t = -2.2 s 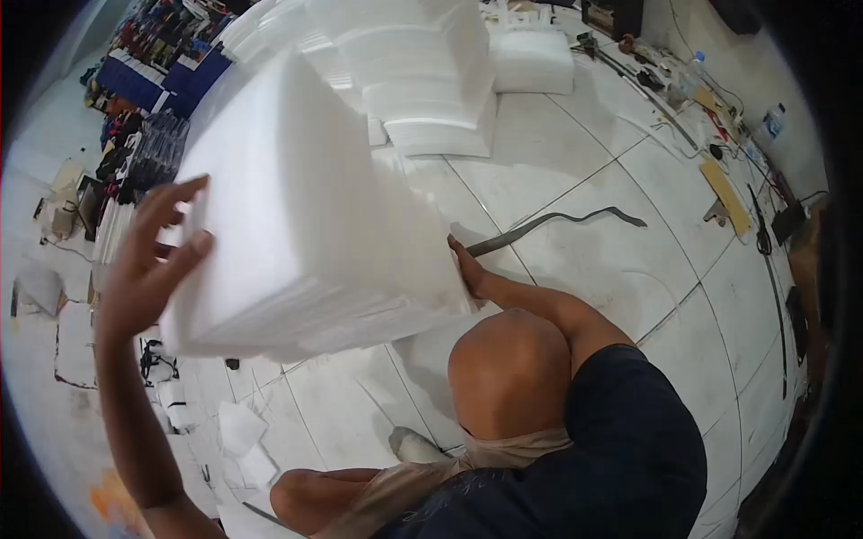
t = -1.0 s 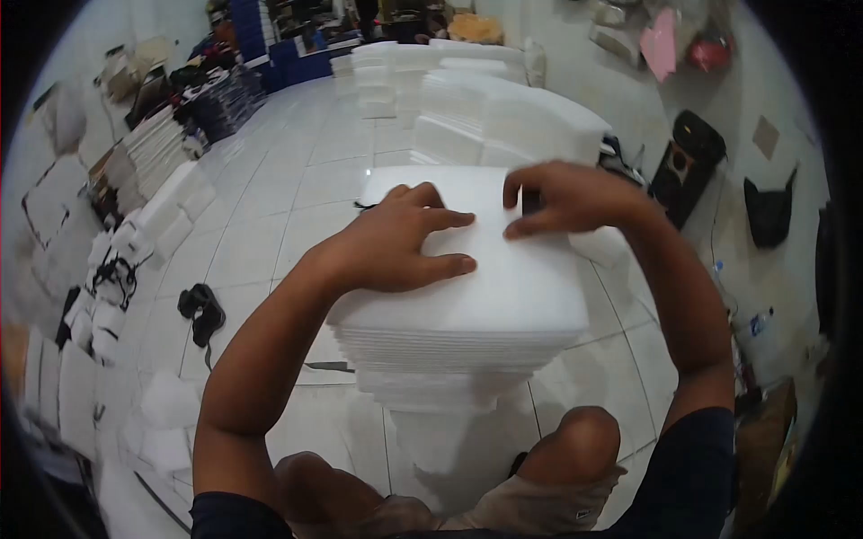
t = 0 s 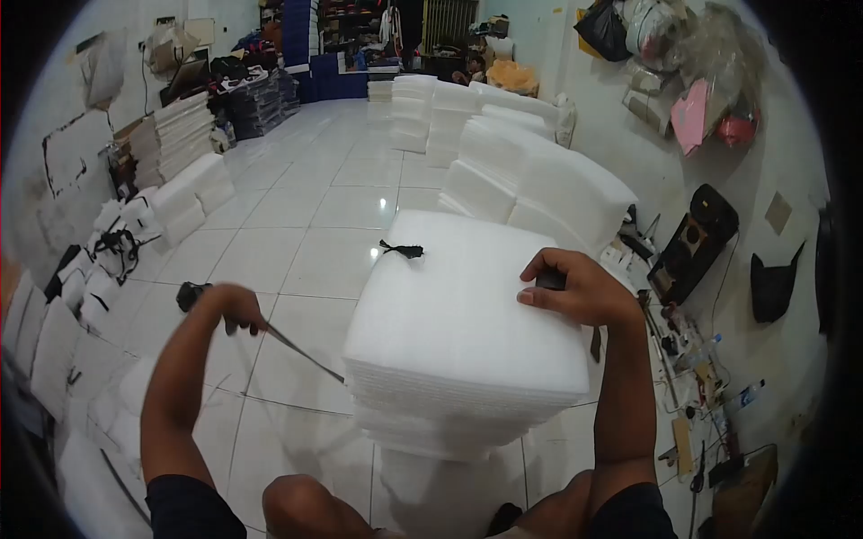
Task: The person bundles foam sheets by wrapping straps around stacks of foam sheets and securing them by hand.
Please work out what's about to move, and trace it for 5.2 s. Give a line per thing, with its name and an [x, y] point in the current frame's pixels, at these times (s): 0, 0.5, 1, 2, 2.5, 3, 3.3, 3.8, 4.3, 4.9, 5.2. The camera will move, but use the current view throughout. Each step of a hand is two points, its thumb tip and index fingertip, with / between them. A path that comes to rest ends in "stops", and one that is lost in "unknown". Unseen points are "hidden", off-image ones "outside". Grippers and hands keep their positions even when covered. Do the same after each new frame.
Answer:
stack of white foam sheets: [465, 337] [456, 348] [420, 315] [422, 305] [423, 379] [405, 381] [397, 376] [405, 378] [402, 356] [431, 315] [415, 319]
grey strap: [303, 353] [351, 264] [474, 325] [364, 347] [259, 370] [262, 369] [259, 367] [259, 374] [251, 367] [432, 212] [426, 213]
left hand: [262, 334]/[252, 336] [308, 206]/[309, 228] [399, 219]/[392, 186] [359, 205]/[353, 204] [286, 378]/[295, 378] [293, 390]/[301, 391] [295, 389]/[304, 390] [299, 390]/[308, 391] [265, 350]/[275, 348] [403, 226]/[398, 245] [402, 224]/[400, 241]
right hand: [523, 299]/[533, 284] [523, 309]/[521, 299] [453, 238]/[437, 232] [535, 231]/[535, 223] [518, 364]/[522, 352] [415, 391]/[415, 336] [369, 385]/[367, 339] [396, 329]/[405, 300] [534, 337]/[504, 347] [552, 254]/[557, 259] [421, 247]/[412, 221]

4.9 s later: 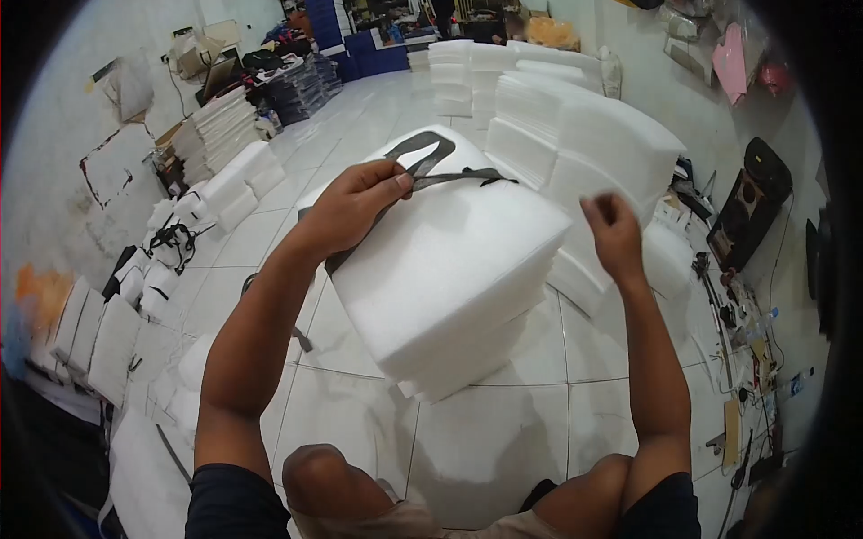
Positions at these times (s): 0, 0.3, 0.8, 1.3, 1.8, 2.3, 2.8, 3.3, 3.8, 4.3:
stack of white foam sheets: [445, 269] [432, 276] [425, 268] [435, 266] [424, 268] [417, 272] [411, 305] [443, 287] [437, 293] [451, 285]
grey strap: [411, 159] [414, 163] [340, 265] [351, 263] [342, 261] [371, 216] [370, 248] [441, 209] [430, 203] [443, 205]
left hand: [406, 180]/[407, 201] [411, 180]/[414, 198] [413, 177]/[412, 184] [413, 169]/[414, 178] [393, 177]/[395, 188] [356, 218]/[347, 225] [412, 193]/[424, 204] [439, 191]/[441, 194] [430, 205]/[424, 206] [444, 185]/[451, 188]
right hand: [585, 203]/[592, 210] [429, 200]/[420, 175] [425, 199]/[435, 191] [433, 188]/[431, 152] [410, 174]/[432, 173] [428, 183]/[450, 183] [404, 225]/[424, 219] [441, 181]/[443, 181] [435, 205]/[435, 192] [451, 201]/[463, 194]

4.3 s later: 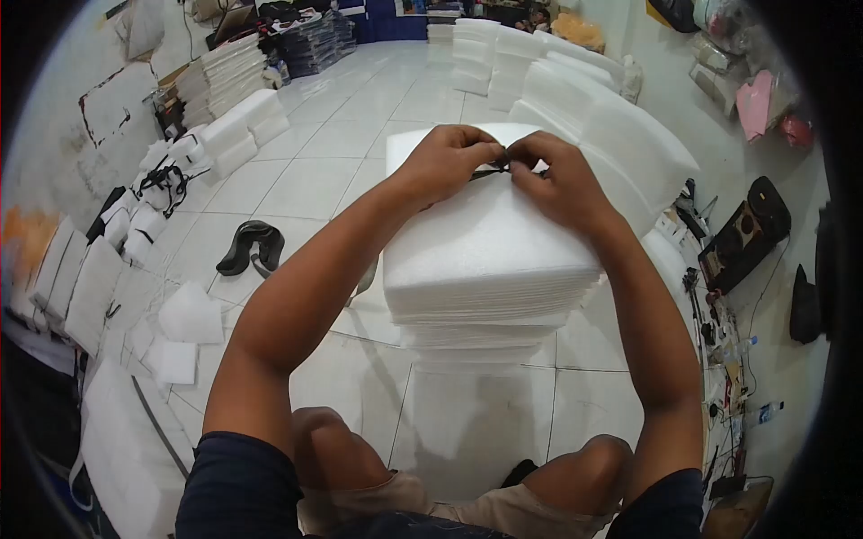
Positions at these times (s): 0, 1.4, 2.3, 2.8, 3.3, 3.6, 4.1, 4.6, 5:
stack of white foam sheets: [488, 249] [518, 243] [488, 249] [307, 340] [84, 441] hidden [82, 498] [77, 472] [77, 472]
grey strap: [492, 170] [485, 183] [541, 148] [433, 191] [73, 419] hidden hidden [80, 500] [80, 500]
long grey strap with coiled end: [252, 248] [336, 248] [296, 307] [296, 307] [296, 307] [296, 307] [296, 307] [296, 307] [323, 305]
left hand: [498, 150]/[500, 155] [334, 149]/[331, 164] [467, 173]/[453, 166] unknown
right hand: [504, 167]/[513, 163] [534, 172]/[539, 195] [624, 187]/[616, 186] unknown

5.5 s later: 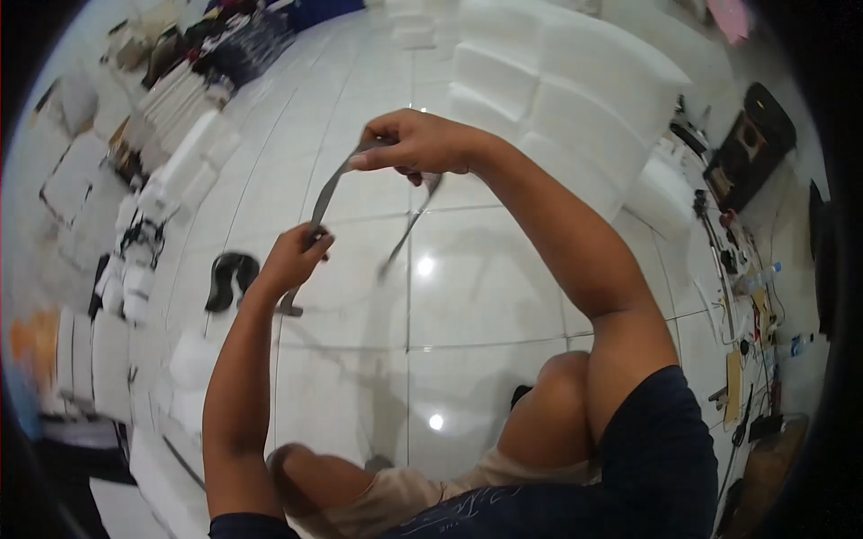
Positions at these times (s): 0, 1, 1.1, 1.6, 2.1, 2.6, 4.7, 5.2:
stack of white foam sheets: [593, 128] [593, 128] [593, 128] [587, 145] [578, 140] [584, 135] hidden [297, 152]
long grey strap with coiled end: [328, 195] [382, 258] stops
left hand: [332, 240]/[328, 243] [516, 49]/[514, 33] [590, 4]/outside [639, 49]/[614, 42] [634, 53]/[614, 44] [620, 48]/[607, 40] unknown
right hand: [355, 166]/[374, 168] [621, 247]/[613, 254] [621, 234]/[609, 246] [626, 218]/[600, 239] [614, 211]/[591, 235] [620, 214]/[599, 229] unknown

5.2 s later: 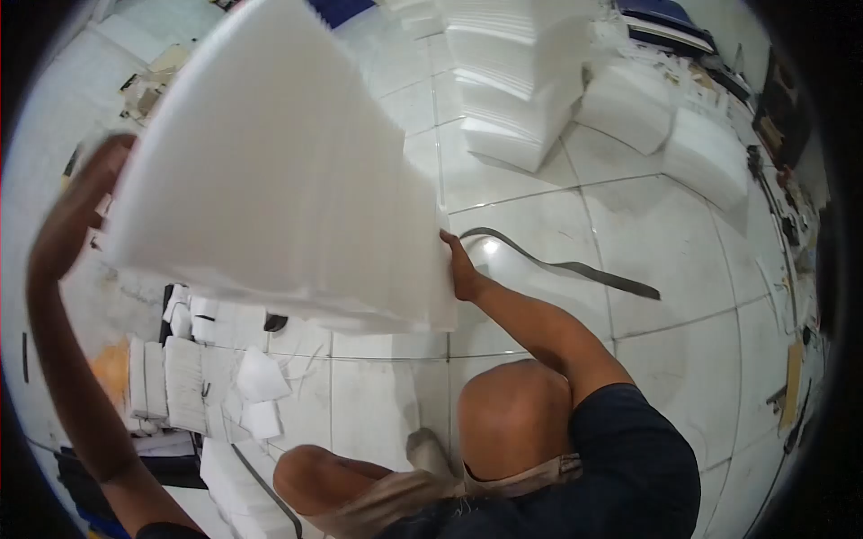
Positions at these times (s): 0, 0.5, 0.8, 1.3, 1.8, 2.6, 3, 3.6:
stack of white foam sheets: [290, 195] [287, 234] [283, 245] [284, 285] [303, 268] [330, 259] [289, 259] [270, 264]
long grey strap with coiled end: [519, 249] [519, 249] [528, 245] [507, 168] [297, 160] [301, 332] [235, 314] [185, 269]
left hand: [117, 160]/[130, 143] [234, 227]/[233, 215] [240, 233]/[234, 210] [236, 229]/[237, 212] [234, 232]/[231, 213] [328, 320]/[324, 322] [217, 297]/[213, 294] [195, 204]/[197, 213]
right hand: [444, 230]/[422, 243] [505, 268]/[520, 241] [599, 246]/[603, 240] [561, 73]/[576, 66] [277, 156]/[272, 140] [281, 169]/[297, 146] [267, 182]/[280, 167] [255, 187]/[266, 178]

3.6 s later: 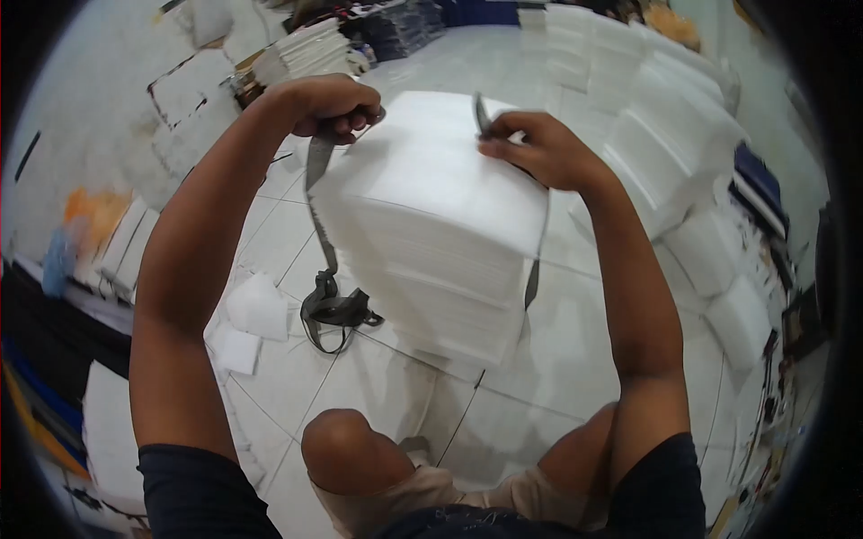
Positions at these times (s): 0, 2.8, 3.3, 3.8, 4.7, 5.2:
stack of white foam sheets: [438, 229] hidden [436, 204] [467, 216] [519, 291] [521, 295]
long grey strap with coiled end: [318, 168] hidden [424, 202] [456, 188] [501, 261] [515, 271]

